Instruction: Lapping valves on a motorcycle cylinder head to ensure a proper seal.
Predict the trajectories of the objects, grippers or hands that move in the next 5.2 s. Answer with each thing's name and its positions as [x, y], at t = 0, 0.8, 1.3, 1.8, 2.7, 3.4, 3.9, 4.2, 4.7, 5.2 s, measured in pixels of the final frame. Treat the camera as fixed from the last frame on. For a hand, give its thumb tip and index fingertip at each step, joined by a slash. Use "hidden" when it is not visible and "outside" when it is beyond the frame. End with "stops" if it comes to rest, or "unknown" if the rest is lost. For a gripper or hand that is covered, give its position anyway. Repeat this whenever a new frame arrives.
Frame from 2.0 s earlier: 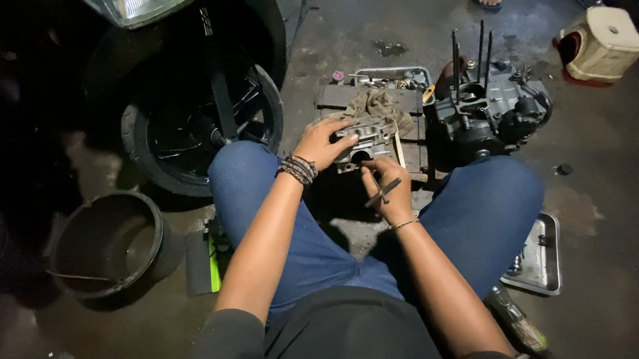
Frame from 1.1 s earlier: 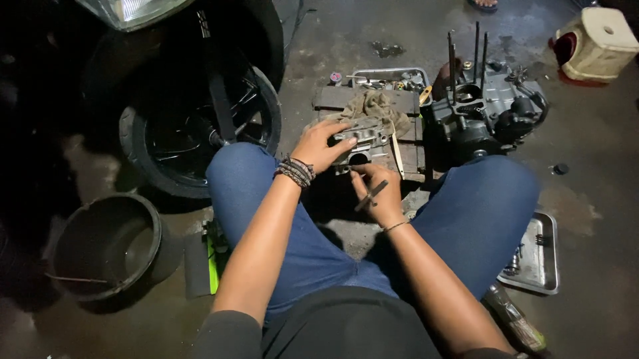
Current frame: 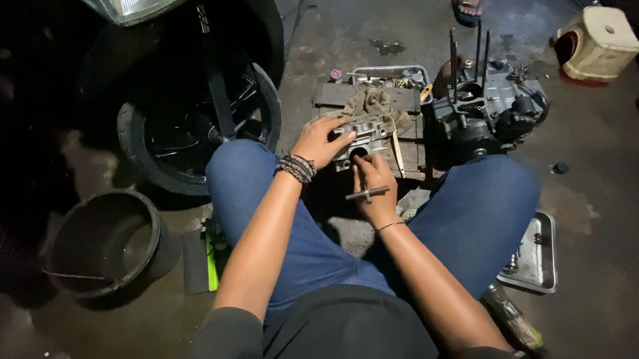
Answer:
right hand: [356, 166]/[353, 158] [360, 166]/[356, 161] [353, 167]/[348, 162] [348, 169]/[344, 163] [356, 170]/[351, 167] [356, 168]/[350, 161] [354, 173]/[347, 164] stops

